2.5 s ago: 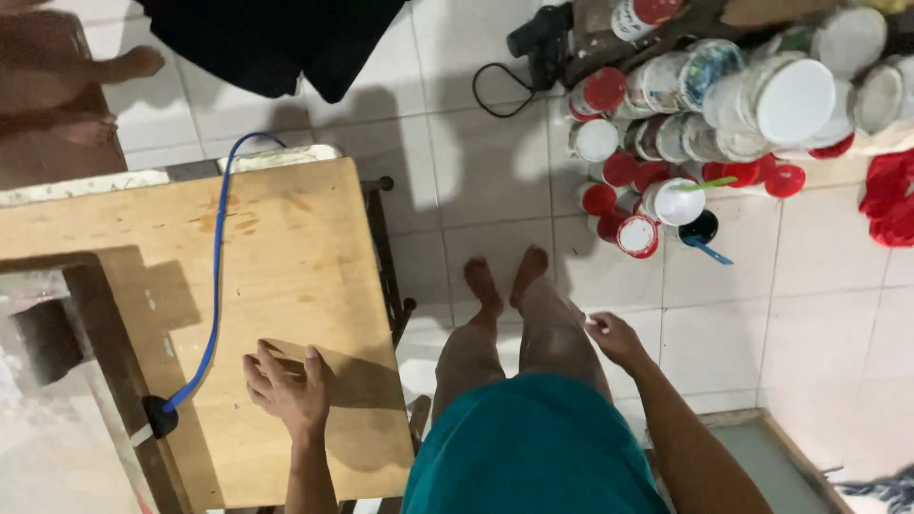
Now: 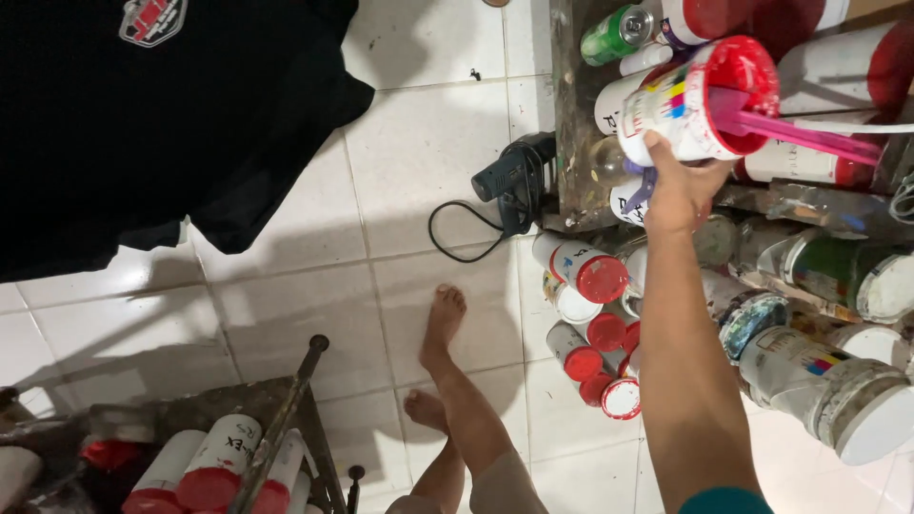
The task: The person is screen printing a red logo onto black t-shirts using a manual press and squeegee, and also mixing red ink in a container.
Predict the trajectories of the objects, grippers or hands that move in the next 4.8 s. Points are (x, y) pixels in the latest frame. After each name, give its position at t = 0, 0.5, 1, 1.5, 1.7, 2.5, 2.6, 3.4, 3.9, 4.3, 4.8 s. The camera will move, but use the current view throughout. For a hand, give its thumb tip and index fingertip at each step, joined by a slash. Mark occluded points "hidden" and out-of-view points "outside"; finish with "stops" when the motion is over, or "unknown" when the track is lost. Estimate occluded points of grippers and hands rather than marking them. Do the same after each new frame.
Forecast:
open tub of red ink: (700, 103) (513, 182) outside hidden hidden hidden hidden hidden hidden hidden hidden
pink plastic spatula: (793, 131) (614, 171) outside hidden hidden hidden hidden hidden hidden hidden hidden
right hand: (635, 124)/(709, 122) (478, 237)/(528, 189) outside unknown

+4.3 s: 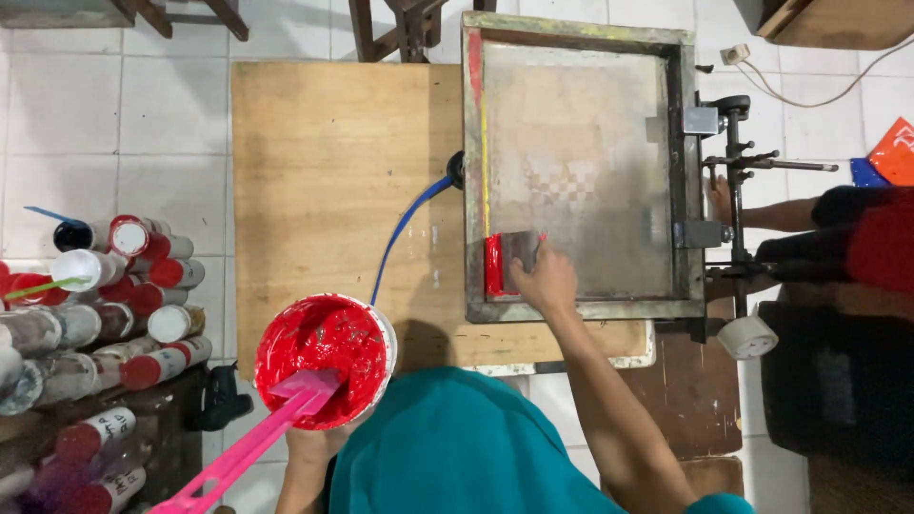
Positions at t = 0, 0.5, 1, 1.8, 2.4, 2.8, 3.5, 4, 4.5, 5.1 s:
open tub of red ink: (326, 363) (338, 343) (339, 337) (517, 341) (550, 366) (530, 358) (447, 324) (398, 299) (391, 292) (403, 297)
pink plastic spatula: (254, 443) (248, 420) (264, 410) (476, 420) (529, 452) (543, 451) (478, 377) (490, 372) (469, 395) (500, 413)
small squeegee with red-inked blade: (511, 261) (548, 258) (639, 238) outside (906, 102) outside hidden hidden hidden hidden
left hand: (345, 387)/(366, 342) (331, 351)/(363, 321) (319, 336)/(352, 316) (484, 329)/(475, 289) (576, 391)/(531, 310) (553, 395)/(479, 326) (463, 345)/(392, 291) (435, 343)/(356, 267) (430, 343)/(348, 271) (445, 347)/(365, 270)
right hand: (517, 265)/(535, 265) (545, 262)/(558, 261) (645, 257)/(656, 221) (913, 140)/(896, 138) (907, 114)/(885, 115) outside/(889, 102) (477, 403)/(518, 393) (515, 411)/(511, 395) (520, 486)/(526, 459) (580, 507)/(565, 464)

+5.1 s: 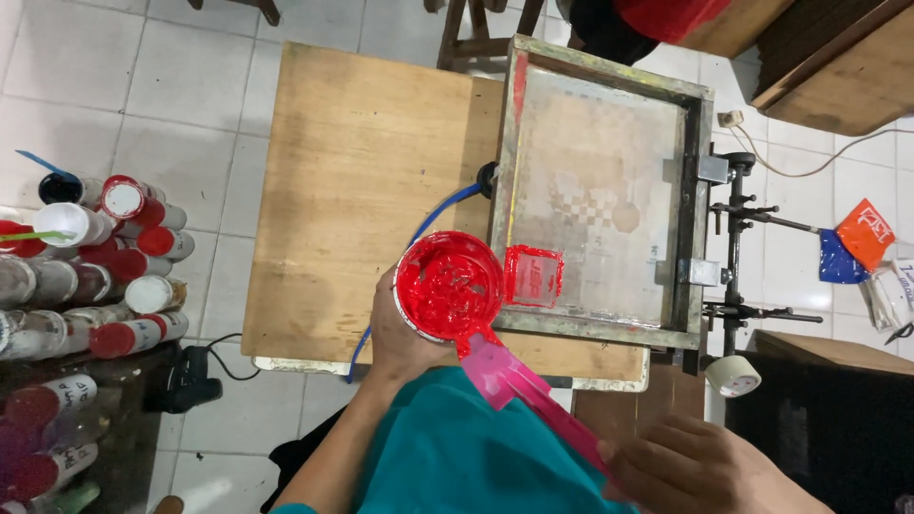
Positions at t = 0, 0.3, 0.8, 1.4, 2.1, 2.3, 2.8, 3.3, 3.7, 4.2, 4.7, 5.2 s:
open tub of red ink: (448, 287) (457, 289) (464, 293) (459, 288) (467, 288) (472, 291) (476, 286) (439, 288) (456, 334) (468, 306) (433, 296) (429, 309)
pink plastic spatula: (543, 407) (561, 402) (594, 367) (604, 384) (673, 362) (656, 347) (647, 309) (699, 292) (630, 316) (607, 333) (605, 309) (623, 270)
left hand: (482, 341)/(415, 256) (487, 341)/(440, 255) (497, 341)/(425, 265) (490, 326)/(420, 260) (498, 338)/(434, 259) (502, 341)/(438, 259) (506, 337)/(455, 250) (479, 336)/(410, 267) (496, 363)/(427, 321) (503, 348)/(443, 282) (467, 343)/(405, 276) (465, 345)/(396, 290)
right hand: (621, 501)/(606, 460) (650, 488)/(637, 454) (650, 379)/(644, 413) (656, 392)/(651, 421) (728, 358)/(733, 400) (723, 349)/(726, 393) (710, 358)/(688, 347) (743, 350)/(718, 314) (676, 337)/(659, 329) (641, 358)/(636, 368) (633, 333)/(628, 342) (664, 276)/(656, 279)

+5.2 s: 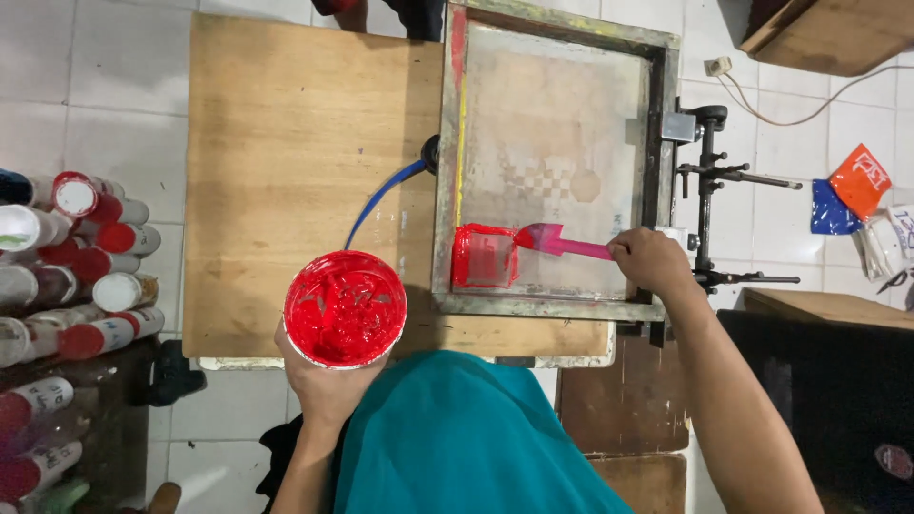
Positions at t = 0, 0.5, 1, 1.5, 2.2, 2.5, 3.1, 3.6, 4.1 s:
open tub of red ink: (344, 310) (364, 349) (402, 333) (449, 265) (455, 271) (459, 272) (464, 271) (447, 264) (465, 261)
pink plastic spatula: (574, 247) (527, 227) (532, 232) (572, 243) (571, 293) (578, 299) (583, 277) (560, 266) (602, 254)
left hand: (390, 343)/(301, 293) (421, 377)/(320, 345) (449, 360)/(365, 327) (481, 302)/(410, 263) (489, 309)/(417, 268) (490, 310)/(422, 265) (496, 306)/(430, 265) (485, 299)/(406, 262) (498, 296)/(430, 252)
right hand: (615, 252)/(609, 254) (568, 218)/(566, 229) (575, 245)/(564, 241) (634, 258)/(616, 248) (655, 300)/(631, 296) (670, 303)/(646, 299) (651, 293)/(629, 287) (621, 275)/(601, 272) (681, 245)/(658, 255)

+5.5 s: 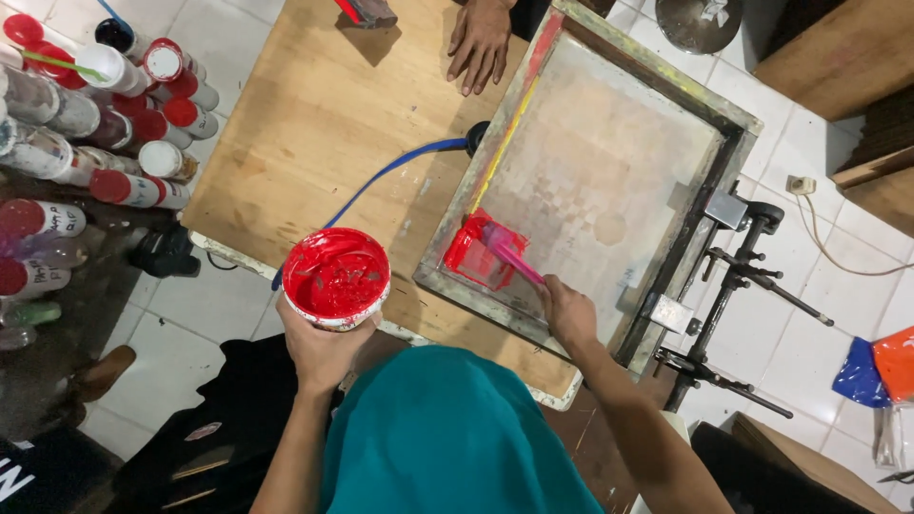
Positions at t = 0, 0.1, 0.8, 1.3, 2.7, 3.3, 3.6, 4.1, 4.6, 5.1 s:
open tub of red ink: (336, 278) (340, 277) (378, 248) (436, 226) (398, 227) (359, 259) (356, 264) (355, 270) (351, 279) (367, 269)
pink plastic spatula: (514, 260) (509, 270) (540, 258) (545, 247) (534, 256) (510, 258) (500, 272) (502, 253) (499, 255) (520, 260)
left hand: (376, 317)/(297, 269) (380, 318)/(301, 269) (402, 295)/(340, 238) (454, 274)/(399, 211) (434, 272)/(363, 213) (400, 302)/(322, 248) (395, 306)/(319, 257) (394, 312)/(316, 266) (392, 320)/(313, 277) (404, 315)/(330, 263)
right hand: (539, 289)/(543, 286) (535, 297)/(539, 294) (584, 271)/(579, 270) (612, 277)/(600, 265) (570, 288)/(561, 282) (536, 280)/(534, 273) (533, 292)/(532, 284) (547, 254)/(543, 253) (542, 253)/(541, 254) (565, 248)/(567, 249)

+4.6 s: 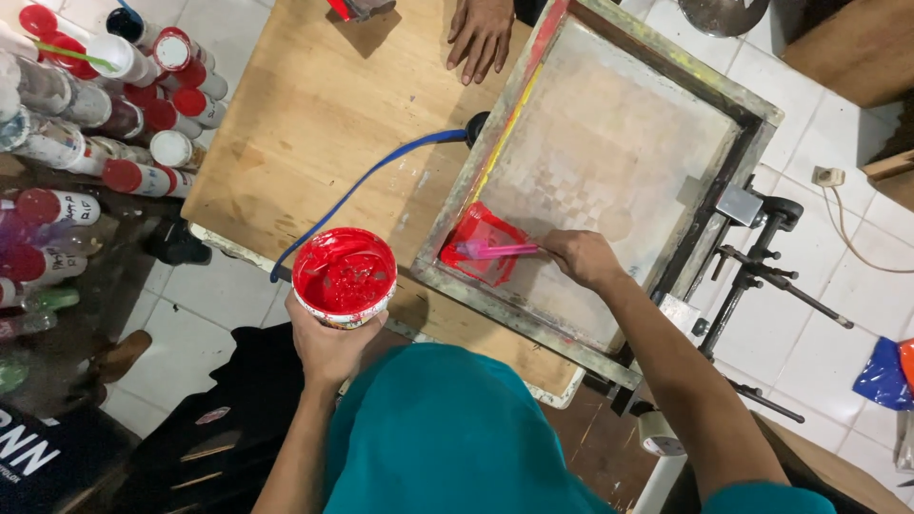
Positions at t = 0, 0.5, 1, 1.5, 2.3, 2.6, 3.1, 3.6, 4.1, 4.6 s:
open tub of red ink: (344, 277) (360, 268) (387, 251) (414, 242) (391, 245) (382, 251) (380, 257) (373, 260) (358, 252) (309, 202)
pink plastic spatula: (500, 251) (521, 256) (571, 257) (513, 297) (578, 272) (567, 266) (551, 309) (548, 304) (562, 238) (547, 287)
left hand: (385, 319)/(306, 274) (397, 314)/(323, 261) (414, 303)/(353, 240) (438, 290)/(374, 228) (424, 293)/(358, 230) (413, 297)/(348, 236) (412, 300)/(345, 241) (406, 304)/(337, 245) (387, 296)/(322, 233) (332, 250)/(279, 185)
right hand: (545, 250)/(544, 250) (568, 245)/(571, 246) (620, 262)/(613, 256) (572, 335)/(554, 311) (617, 308)/(614, 303) (599, 302)/(596, 301) (588, 333)/(587, 329) (587, 324)/(588, 329) (603, 268)/(605, 270) (552, 328)/(549, 338)

